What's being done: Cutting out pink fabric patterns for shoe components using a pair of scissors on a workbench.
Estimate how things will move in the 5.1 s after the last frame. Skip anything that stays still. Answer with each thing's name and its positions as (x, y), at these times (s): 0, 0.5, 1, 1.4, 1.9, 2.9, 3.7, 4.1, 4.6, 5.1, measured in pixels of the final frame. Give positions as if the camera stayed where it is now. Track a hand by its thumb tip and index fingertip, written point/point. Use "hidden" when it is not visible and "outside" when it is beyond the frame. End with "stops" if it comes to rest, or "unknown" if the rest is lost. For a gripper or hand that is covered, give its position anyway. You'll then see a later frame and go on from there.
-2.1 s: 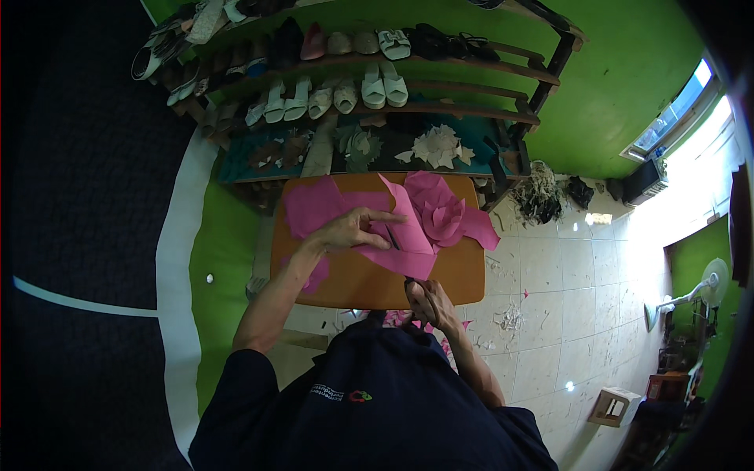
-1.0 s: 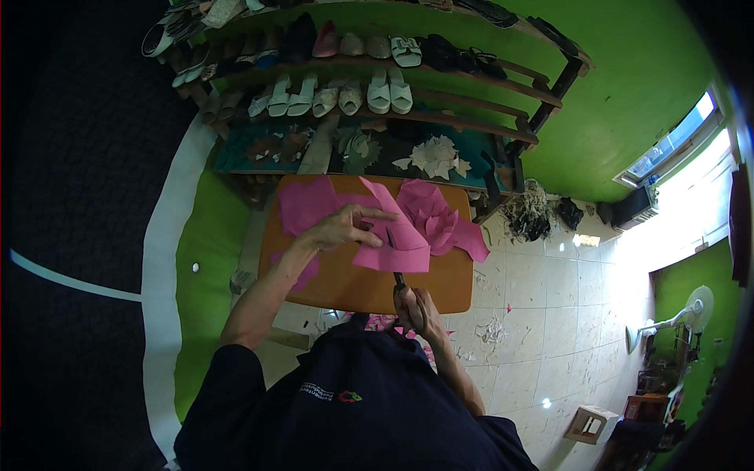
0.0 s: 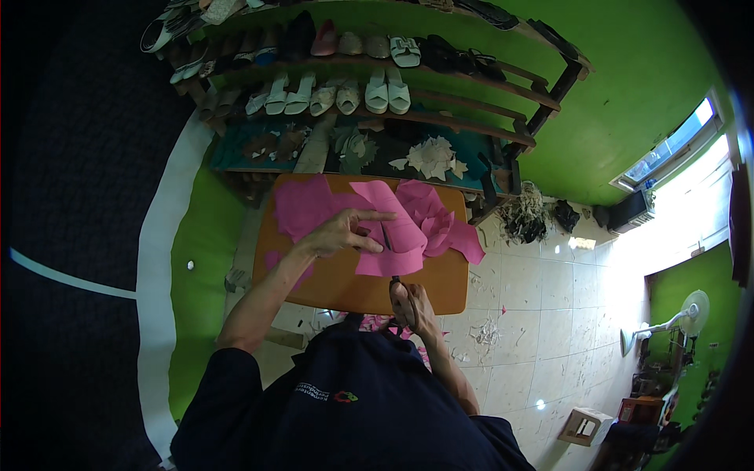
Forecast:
pink fabric pattern piece: (390, 235) (389, 236) (387, 238) (390, 237) (389, 232) (382, 229) (378, 227) (358, 251) (364, 231) (364, 230)
left hand: (380, 253)/(397, 220) (376, 247)/(391, 220) (376, 253)/(392, 225) (377, 252)/(389, 221) (381, 250)/(386, 215) (382, 250)/(382, 216) (384, 244)/(368, 212) (327, 225)/(314, 200) (361, 246)/(361, 215) (358, 245)/(359, 211)

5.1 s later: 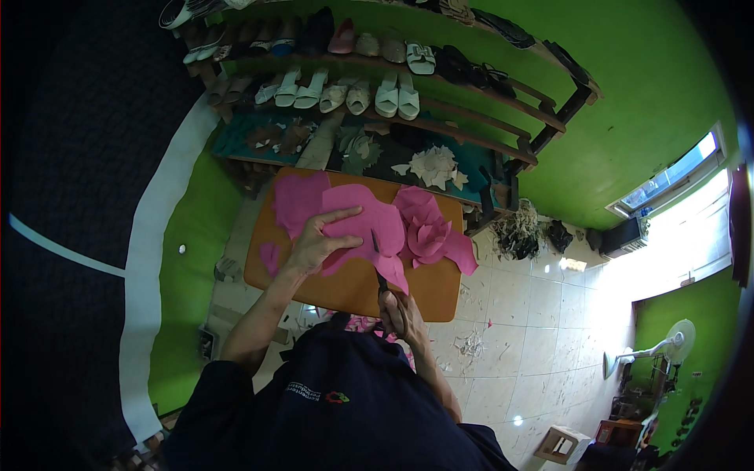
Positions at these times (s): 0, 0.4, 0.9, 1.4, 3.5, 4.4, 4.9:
black scissors: (383, 283) (383, 280) (383, 276) (383, 274) (391, 287) (395, 272) (391, 267)
pink fabric pattern piece: (365, 230) (365, 229) (365, 230) (366, 232) (367, 220) (371, 236) (383, 230)
left hand: (358, 244)/(362, 210) (360, 245)/(360, 211) (365, 247)/(362, 213) (367, 252)/(364, 217) (354, 240)/(374, 191) (356, 258)/(393, 206) (370, 259)/(378, 245)
right hand: (382, 295)/(385, 310) (378, 291)/(384, 309) (376, 285)/(382, 308) (376, 281)/(379, 302) (399, 304)/(389, 310) (409, 280)/(392, 307) (385, 276)/(385, 300)

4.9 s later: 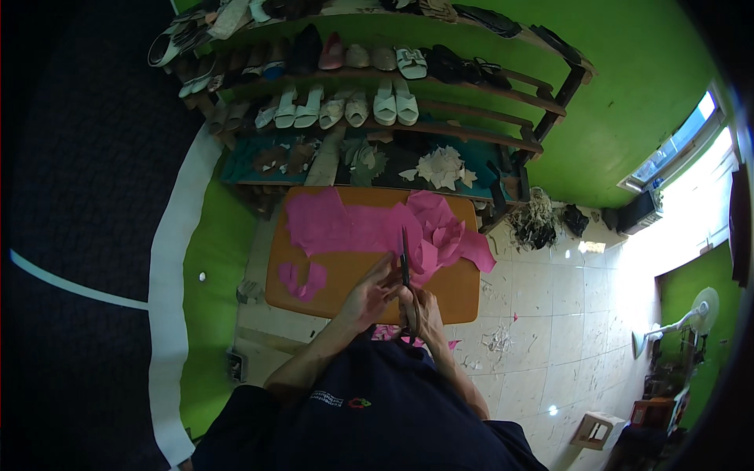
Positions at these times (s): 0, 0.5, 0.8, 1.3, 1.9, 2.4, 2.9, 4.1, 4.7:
pink fabric pattern piece: (395, 240) (386, 237) (385, 233) (383, 229) (381, 227) (383, 229) (387, 226) (391, 239) (392, 253)
left hand: (385, 270)/(392, 255) (390, 246)/(383, 227) (393, 250)/(382, 231) (384, 241)/(376, 221) (384, 242)/(377, 221) (385, 246)/(378, 224) (380, 238)/(375, 221) (386, 250)/(384, 218) (388, 255)/(387, 225)
right hand: (402, 286)/(404, 308) (401, 289)/(402, 302) (405, 277)/(393, 297) (402, 275)/(398, 302) (395, 283)/(409, 304) (395, 285)/(407, 311) (399, 293)/(402, 313) (401, 291)/(421, 314) (396, 286)/(407, 307)

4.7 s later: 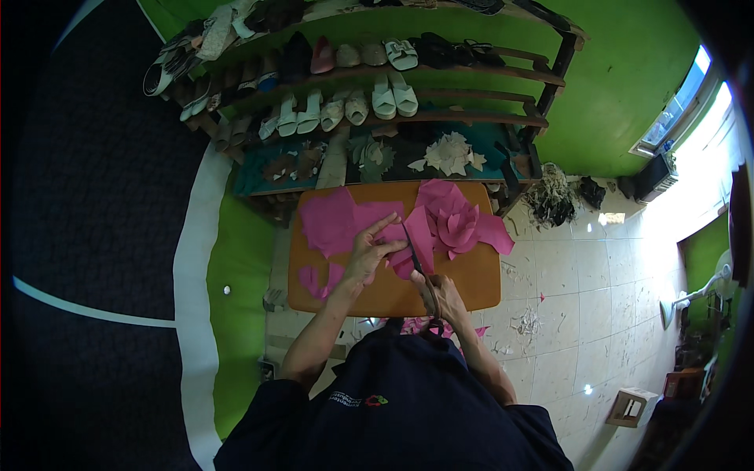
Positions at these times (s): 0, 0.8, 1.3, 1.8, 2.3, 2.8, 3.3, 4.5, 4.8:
pink fabric pattern piece: (405, 244) (408, 242) (401, 244) (403, 267) (405, 268) (402, 271) (399, 268) (393, 249) (392, 247)
left hand: (402, 247)/(398, 217) (406, 242)/(403, 216) (407, 251)/(402, 223) (400, 266)/(396, 234) (398, 272)/(400, 235) (403, 274)/(407, 241) (398, 261)/(399, 245) (397, 254)/(404, 224) (397, 245)/(400, 218)
right hand: (412, 277)/(426, 297) (415, 269)/(428, 295) (419, 266)/(426, 290) (419, 282)/(422, 300) (421, 286)/(422, 309) (421, 271)/(424, 289) (416, 270)/(420, 281) (412, 282)/(426, 301) (415, 281)/(429, 302)

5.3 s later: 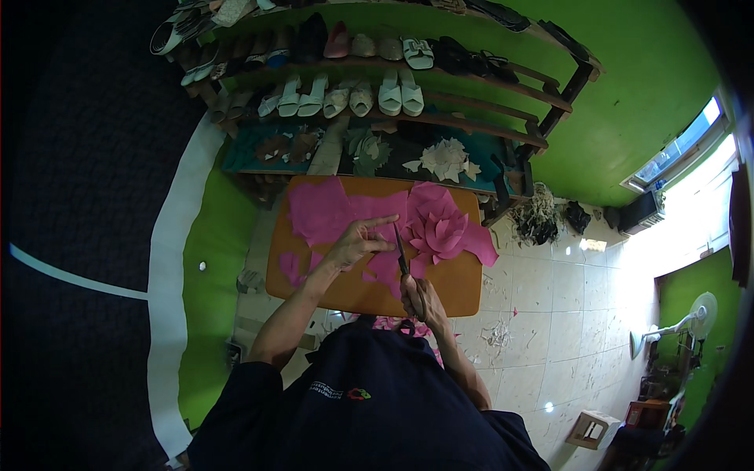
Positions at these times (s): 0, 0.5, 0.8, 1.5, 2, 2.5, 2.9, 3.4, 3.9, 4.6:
left hand: (392, 250)/(398, 219) (396, 242)/(394, 215) (398, 239)/(392, 213) (391, 234)/(385, 218) (393, 243)/(390, 228) (396, 243)/(392, 227) (391, 240)/(386, 223) (391, 240)/(384, 220) (384, 237)/(376, 214) (385, 242)/(380, 213)
right hand: (403, 277)/(406, 296) (407, 271)/(411, 293) (407, 269)/(410, 292) (406, 270)/(406, 293) (399, 267)/(399, 285) (399, 265)/(404, 282) (400, 265)/(405, 290) (397, 263)/(402, 287) (393, 271)/(403, 293) (396, 271)/(408, 296)

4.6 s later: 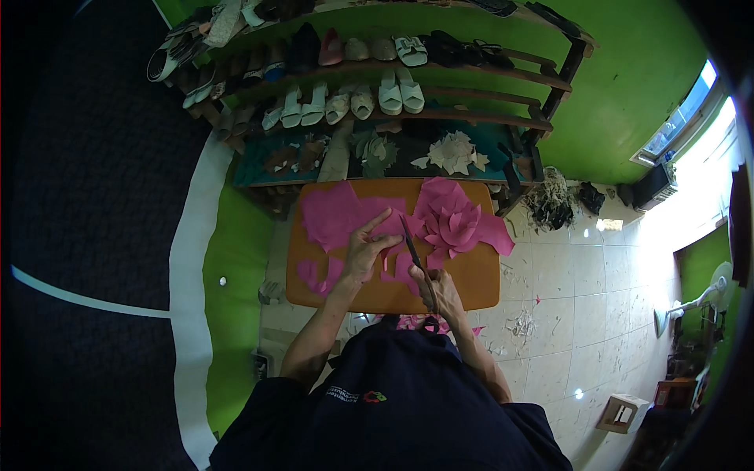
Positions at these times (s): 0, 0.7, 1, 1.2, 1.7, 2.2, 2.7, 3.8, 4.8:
black scissors: (416, 259) (421, 267) (419, 269) (417, 266) (419, 266) (420, 262) (420, 260) (419, 261) (429, 246)
pink fabric pattern piece: (396, 238) (394, 238) (394, 239) (399, 243) (399, 246) (405, 250) (405, 252) (401, 260) (381, 261)
left hand: (398, 240)/(390, 212) (391, 248)/(395, 218) (390, 244)/(391, 215) (398, 249)/(398, 218) (398, 243)/(397, 216) (403, 243)/(399, 217) (405, 242)/(396, 216) (395, 250)/(376, 228) (334, 243)/(353, 232)
right hand: (412, 268)/(426, 292) (416, 277)/(437, 300) (417, 279)/(433, 302) (414, 274)/(424, 297) (416, 274)/(431, 300) (418, 268)/(425, 293) (419, 267)/(425, 292) (414, 268)/(419, 290) (407, 271)/(421, 270)

